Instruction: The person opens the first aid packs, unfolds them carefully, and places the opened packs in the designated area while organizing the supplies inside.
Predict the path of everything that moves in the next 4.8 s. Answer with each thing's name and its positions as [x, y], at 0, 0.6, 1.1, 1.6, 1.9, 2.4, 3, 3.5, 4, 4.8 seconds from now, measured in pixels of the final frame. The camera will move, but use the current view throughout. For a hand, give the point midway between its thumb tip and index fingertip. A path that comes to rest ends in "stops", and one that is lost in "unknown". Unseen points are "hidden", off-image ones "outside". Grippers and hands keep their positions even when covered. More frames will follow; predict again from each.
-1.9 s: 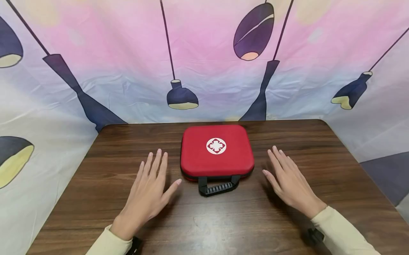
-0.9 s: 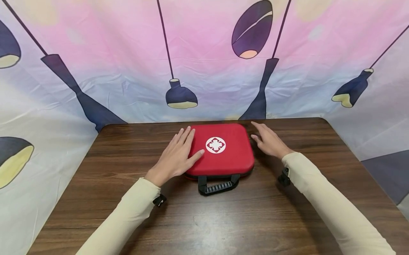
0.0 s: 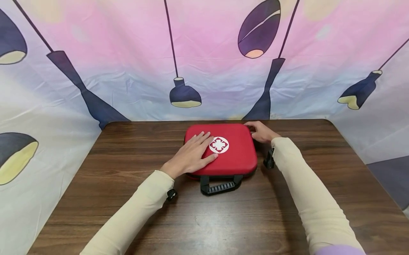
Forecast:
right hand: [242, 130] [241, 132] [244, 132] [246, 133] [249, 135] [252, 142] [254, 151] [257, 155] [258, 161] [247, 179]

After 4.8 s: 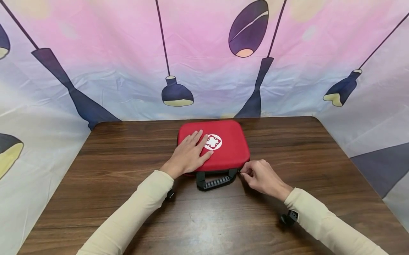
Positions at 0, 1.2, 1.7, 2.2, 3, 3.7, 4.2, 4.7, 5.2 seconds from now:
red first aid case: [213, 147] [202, 151] [196, 153] [194, 154] [197, 155] stops
left hand: [205, 145] [194, 153] [192, 160] [194, 163] [200, 165] [201, 164] unknown
right hand: [239, 176] [237, 161] [231, 149] [226, 141] [223, 139] [227, 148] [233, 160] [232, 176] [223, 189]

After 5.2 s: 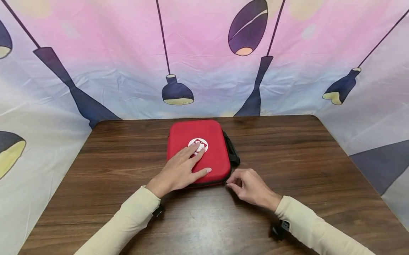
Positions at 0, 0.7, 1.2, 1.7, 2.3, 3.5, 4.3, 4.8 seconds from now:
red first aid case: [198, 152] [199, 152] [195, 156] [192, 160] [193, 159] [194, 157] [194, 157] [195, 164]
right hand: [223, 186] [219, 185] [233, 171] [232, 154] [228, 144] [235, 173] [232, 184] [239, 164]

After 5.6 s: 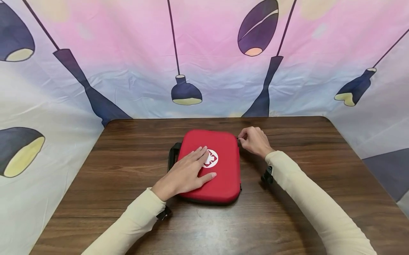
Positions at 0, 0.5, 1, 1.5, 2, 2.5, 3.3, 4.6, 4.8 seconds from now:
red first aid case: [208, 165] [212, 162] [212, 162] [212, 162] [211, 162] [212, 159] [216, 153] [229, 154] [232, 154]
left hand: [207, 164] [210, 162] [206, 160] [179, 167] [179, 190] [180, 181] [199, 165] [179, 156] [173, 162]
right hand: [235, 139] [237, 139] [239, 142] [240, 141] [231, 155] [230, 158] [223, 156] [258, 140] [269, 141]

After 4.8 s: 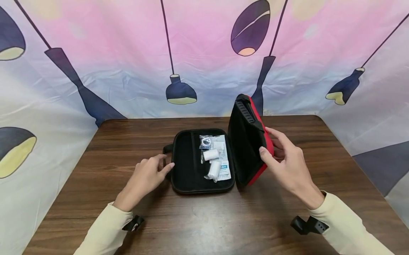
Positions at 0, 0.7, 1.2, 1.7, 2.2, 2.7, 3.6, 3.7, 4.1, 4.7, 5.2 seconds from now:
red first aid case: [223, 152] [234, 155] [235, 159] stops
wrapped white bandage roll: [214, 170] [214, 170] [214, 170] [214, 170] [214, 170] [214, 170] [215, 168] [215, 168] [223, 161] [269, 150] [279, 144]
right hand: [258, 139] [291, 148] [297, 166] [296, 164] [261, 152] [223, 160] [209, 170] [209, 170] [218, 162] [265, 151] [274, 145]

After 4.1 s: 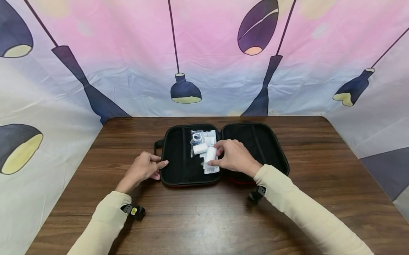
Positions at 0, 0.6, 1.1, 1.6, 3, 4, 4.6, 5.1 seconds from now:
wrapped white bandage roll: [210, 155] [255, 145] [266, 139] [262, 136] [251, 136] stops
right hand: [206, 156] [253, 146] [262, 141] [258, 135] [253, 136] [233, 136] [204, 144] [199, 147]

